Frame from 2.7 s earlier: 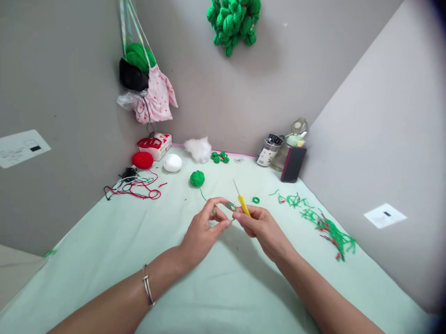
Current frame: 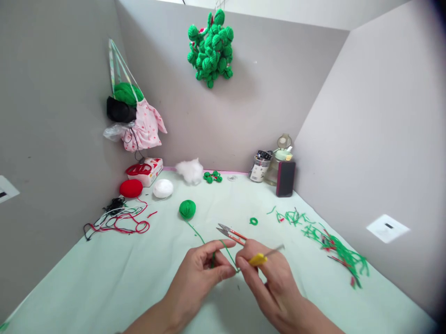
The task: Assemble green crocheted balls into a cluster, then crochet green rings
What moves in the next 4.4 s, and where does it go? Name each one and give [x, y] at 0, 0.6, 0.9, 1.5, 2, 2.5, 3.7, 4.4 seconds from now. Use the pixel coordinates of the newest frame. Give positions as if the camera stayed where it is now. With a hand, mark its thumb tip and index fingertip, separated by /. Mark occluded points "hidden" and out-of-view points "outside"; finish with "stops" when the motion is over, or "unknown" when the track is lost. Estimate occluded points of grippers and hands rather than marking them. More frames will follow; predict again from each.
yellow crochet hook: [258, 260] [265, 259] [245, 286] [268, 278] [271, 264] [272, 245] [254, 239] [239, 231]
green yarn strand with crochet stitches: [232, 262] [223, 249] [217, 244] [220, 245] [220, 244] [221, 249] [222, 246] [210, 234]
left hand: [240, 269]/[238, 245] [227, 251]/[230, 232] [223, 246]/[218, 224] [225, 247]/[220, 224] [221, 245]/[225, 228] [224, 253]/[228, 234] [225, 246]/[228, 233] [213, 229]/[216, 225]
right hand: [242, 258]/[241, 275] [244, 261]/[228, 256] [233, 265]/[218, 257] [239, 262]/[223, 258] [247, 256]/[231, 249] [259, 243]/[245, 249] [243, 242]/[232, 242] [221, 232]/[211, 229]

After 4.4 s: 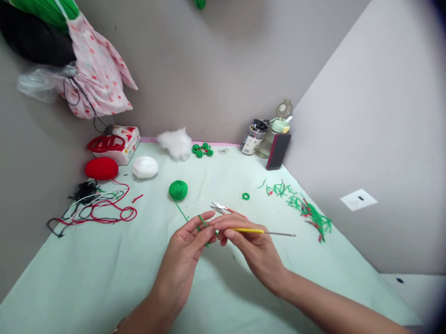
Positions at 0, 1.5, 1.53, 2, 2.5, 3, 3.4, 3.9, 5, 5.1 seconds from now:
yellow crochet hook: [247, 230] [239, 206] [239, 206] [237, 203] [244, 217] [257, 229] [289, 212] [268, 208] [264, 206] [264, 207]
green yarn strand with crochet stitches: [211, 230] [208, 227] [208, 226] [209, 224] [208, 222] [217, 228] [231, 216] [230, 207] [226, 208] [226, 208]
left hand: [214, 224]/[214, 213] [207, 222]/[211, 216] [206, 223]/[211, 216] [208, 223]/[208, 216] [210, 222]/[208, 209] [218, 224]/[218, 213] [235, 217]/[239, 209] [231, 207]/[232, 205] [227, 209]/[228, 209] [227, 210]/[228, 209]
right hand: [226, 230]/[215, 230] [232, 208]/[222, 216] [232, 207]/[222, 216] [230, 207]/[221, 213] [227, 217]/[215, 216] [236, 223]/[224, 222] [270, 208]/[256, 208] [253, 206]/[242, 206] stops

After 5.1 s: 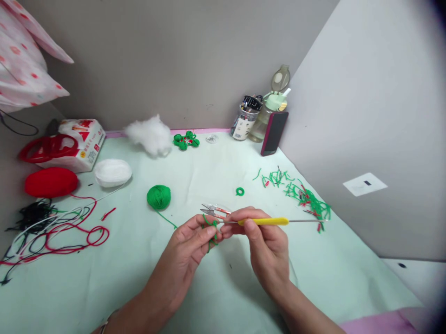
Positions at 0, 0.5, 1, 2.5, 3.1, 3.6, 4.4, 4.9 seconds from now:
yellow crochet hook: [264, 222] [257, 216] [259, 228] [267, 217] [259, 254] [244, 263] [264, 236] [238, 279]
left hand: [217, 226]/[218, 224] [217, 226]/[221, 220] [217, 226]/[222, 213] [217, 229]/[221, 209] [218, 227]/[217, 207] [217, 228]/[213, 202] [219, 228]/[219, 207] [221, 232]/[215, 204]
right hand: [246, 220]/[232, 220] [243, 216]/[230, 219] [239, 223]/[227, 224] [253, 216]/[242, 222] [229, 239]/[213, 234] [230, 237]/[218, 232] [241, 229]/[229, 229] [229, 243]/[217, 236]

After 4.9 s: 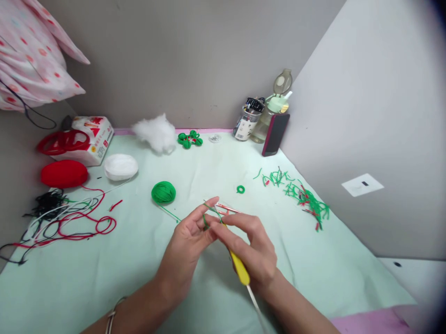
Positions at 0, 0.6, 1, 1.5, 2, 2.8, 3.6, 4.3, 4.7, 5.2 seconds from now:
yellow crochet hook: [237, 262] [259, 219] [253, 245] [260, 219] [259, 218] [265, 209] [260, 205] [267, 238] [272, 220] [255, 243]
green yarn strand with crochet stitches: [218, 218] [222, 222] [221, 227] [223, 222] [224, 224] [218, 220] [227, 222] [220, 223] [221, 219] [215, 218]
left hand: [223, 221]/[217, 198] [224, 222]/[225, 202] [222, 220]/[226, 206] [225, 221]/[221, 199] [229, 226]/[225, 201] [219, 218]/[219, 200] [229, 226]/[228, 206] [222, 223]/[221, 203] stops
right hand: [230, 232]/[219, 223] [240, 219]/[227, 219] [236, 228]/[223, 221] [240, 218]/[228, 219] [242, 216]/[230, 218] [250, 211]/[238, 214] [250, 205]/[239, 211] [242, 231]/[226, 227] [251, 219]/[237, 218] [230, 230]/[218, 224]

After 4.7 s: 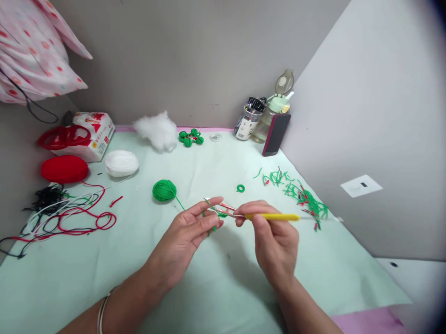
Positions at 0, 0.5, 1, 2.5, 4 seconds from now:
yellow crochet hook: [272, 217] [255, 239] [267, 211] [264, 206] [241, 213]
left hand: [219, 215]/[222, 200] [221, 217]/[222, 202] [219, 213]/[222, 203] [219, 215]/[217, 197] [215, 213]/[212, 212]
right hand: [252, 216]/[238, 215] [230, 227]/[218, 221] [253, 209]/[242, 211] [249, 209]/[237, 210] unknown

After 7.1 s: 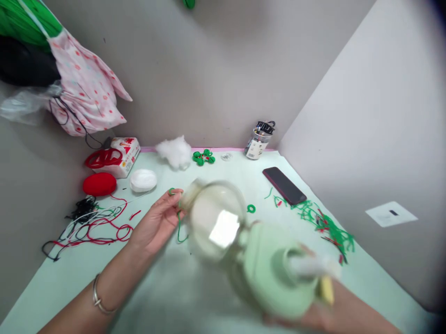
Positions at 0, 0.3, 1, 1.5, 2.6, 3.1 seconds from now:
yellow crochet hook: hidden [216, 212] [224, 218] [234, 215] [242, 218] [243, 207]
green yarn strand with crochet stitches: hidden [196, 212] [208, 215] [216, 214] [223, 219] [224, 222]
water bottle with pale green lid: [275, 274] [192, 325] [192, 279] [198, 283] stops
right hand: [269, 323]/[250, 233] outside/[174, 308] [213, 316]/[194, 281] [225, 215]/[220, 212] [229, 218]/[224, 215] [236, 207]/[231, 215]

